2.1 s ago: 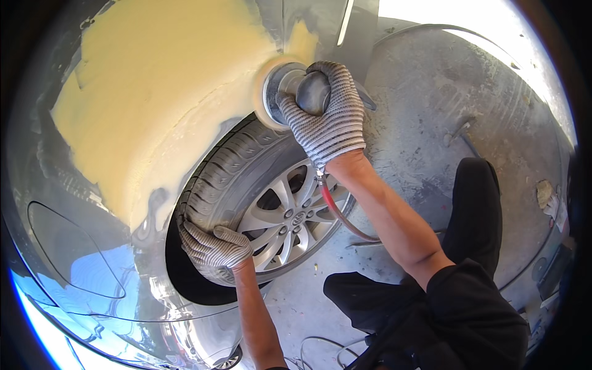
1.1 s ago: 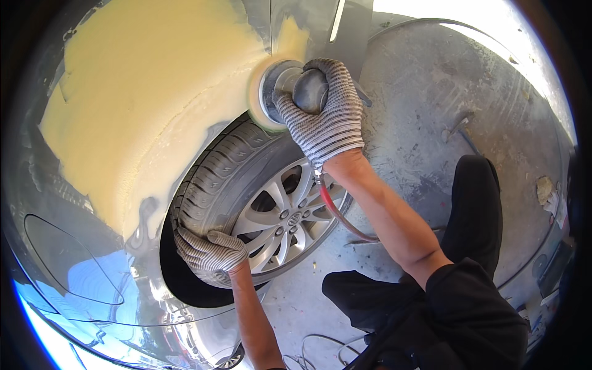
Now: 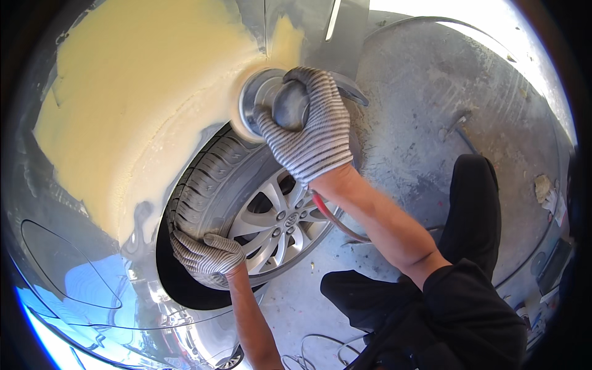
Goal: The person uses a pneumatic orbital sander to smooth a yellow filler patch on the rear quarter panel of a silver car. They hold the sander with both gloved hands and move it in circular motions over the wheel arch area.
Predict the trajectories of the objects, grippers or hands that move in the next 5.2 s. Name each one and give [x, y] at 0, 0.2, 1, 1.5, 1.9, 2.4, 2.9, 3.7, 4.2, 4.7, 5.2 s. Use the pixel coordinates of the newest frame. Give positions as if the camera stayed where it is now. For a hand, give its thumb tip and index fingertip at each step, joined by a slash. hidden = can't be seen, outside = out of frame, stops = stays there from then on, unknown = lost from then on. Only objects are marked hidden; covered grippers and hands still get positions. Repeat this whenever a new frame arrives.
pneumatic orbital sander: [271, 104] [274, 101] [267, 108] [252, 115] [255, 111] [245, 120] [269, 94] [242, 119] [255, 106] [238, 131] [252, 112]
right hand: [264, 110]/[293, 76] [261, 112]/[291, 79] [256, 117]/[286, 83] [243, 127]/[267, 87] [246, 122]/[270, 81] [235, 132]/[259, 91] [252, 106]/[284, 71] [234, 133]/[257, 89] [245, 118]/[273, 77] [234, 146]/[254, 97] [239, 131]/[263, 87]

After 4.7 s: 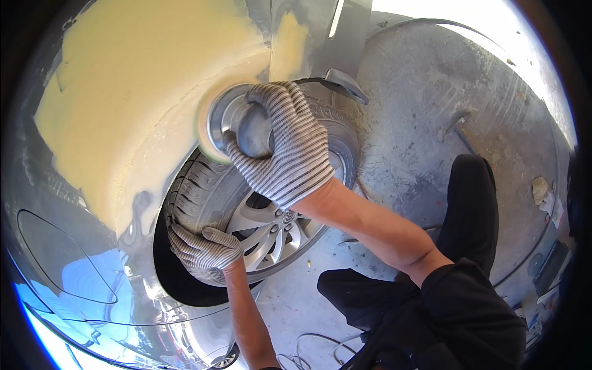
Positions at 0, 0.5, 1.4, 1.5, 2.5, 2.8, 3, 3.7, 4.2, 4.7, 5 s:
pneumatic orbital sander: [240, 124] [254, 106] [231, 122] [246, 106] [252, 111] [243, 117] [252, 115] [262, 111] [276, 93] stops
right hand: [236, 138]/[258, 91] [241, 124]/[266, 82] [226, 141]/[244, 91] [233, 129]/[258, 81] [238, 125]/[262, 85] [234, 127]/[259, 88] [241, 127]/[266, 86] [251, 121]/[278, 82] [265, 105]/[292, 71] stops

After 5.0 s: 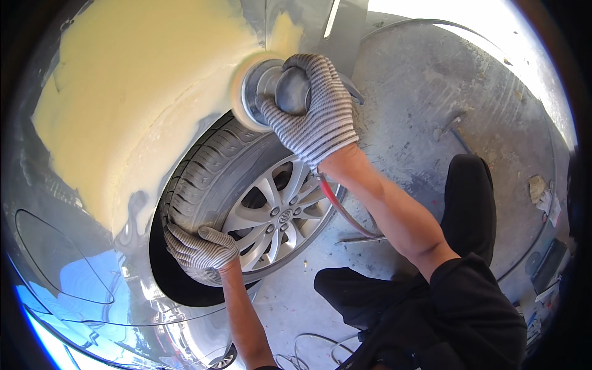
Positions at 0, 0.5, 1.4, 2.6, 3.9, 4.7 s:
pneumatic orbital sander: [274, 92] [276, 95] [278, 98] [280, 92] [256, 98] [250, 103]
right hand: [260, 106]/[288, 67] [263, 109]/[289, 72] [266, 113]/[290, 69] [271, 102]/[294, 65] [245, 109]/[268, 68] [243, 115]/[268, 72]

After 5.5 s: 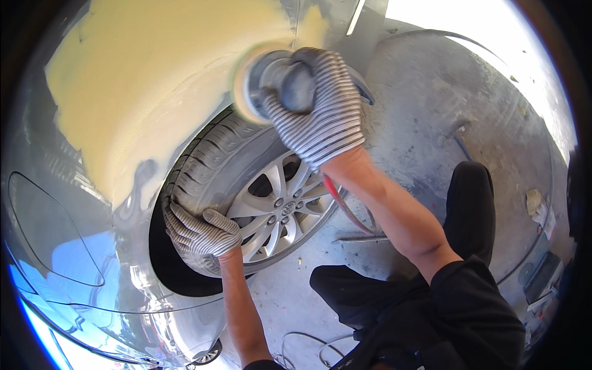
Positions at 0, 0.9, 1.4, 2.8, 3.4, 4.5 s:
pneumatic orbital sander: [278, 86] [293, 85] [321, 85] [266, 100] [273, 92] [267, 91]
right hand: [267, 96]/[298, 58] [278, 92]/[307, 60] [310, 88]/[337, 66] [260, 109]/[283, 74] [261, 102]/[286, 64] [248, 103]/[278, 60]

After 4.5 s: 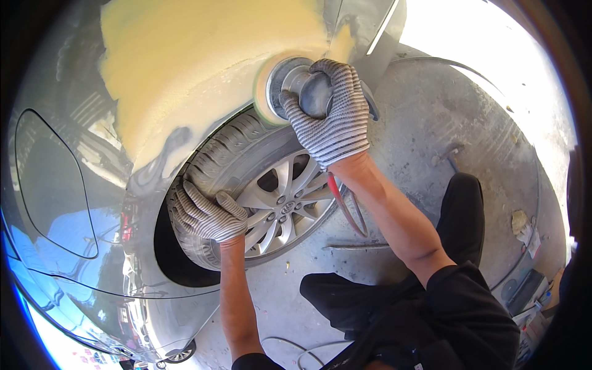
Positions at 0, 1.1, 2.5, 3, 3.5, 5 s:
pneumatic orbital sander: [298, 92] [295, 90] [281, 95] [313, 91] [303, 87] [305, 85]
right hand: [279, 99]/[311, 67] [278, 99]/[308, 68] [270, 103]/[298, 71] [297, 94]/[327, 69] [290, 92]/[321, 66] [293, 88]/[325, 61]

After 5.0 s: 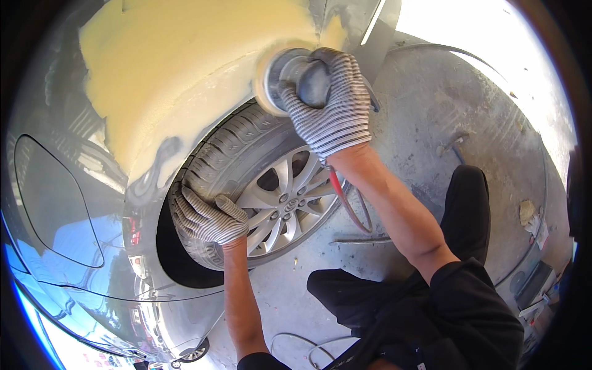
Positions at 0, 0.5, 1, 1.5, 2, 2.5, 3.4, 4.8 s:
pneumatic orbital sander: [295, 82] [271, 97] [265, 100] [284, 95] [276, 91] [247, 109] [237, 119] [260, 104]
right hand: [283, 87]/[315, 56] [259, 108]/[286, 70] [256, 109]/[283, 73] [269, 103]/[296, 68] [264, 98]/[292, 63] [239, 123]/[259, 82] [228, 133]/[244, 92] [243, 113]/[270, 72]

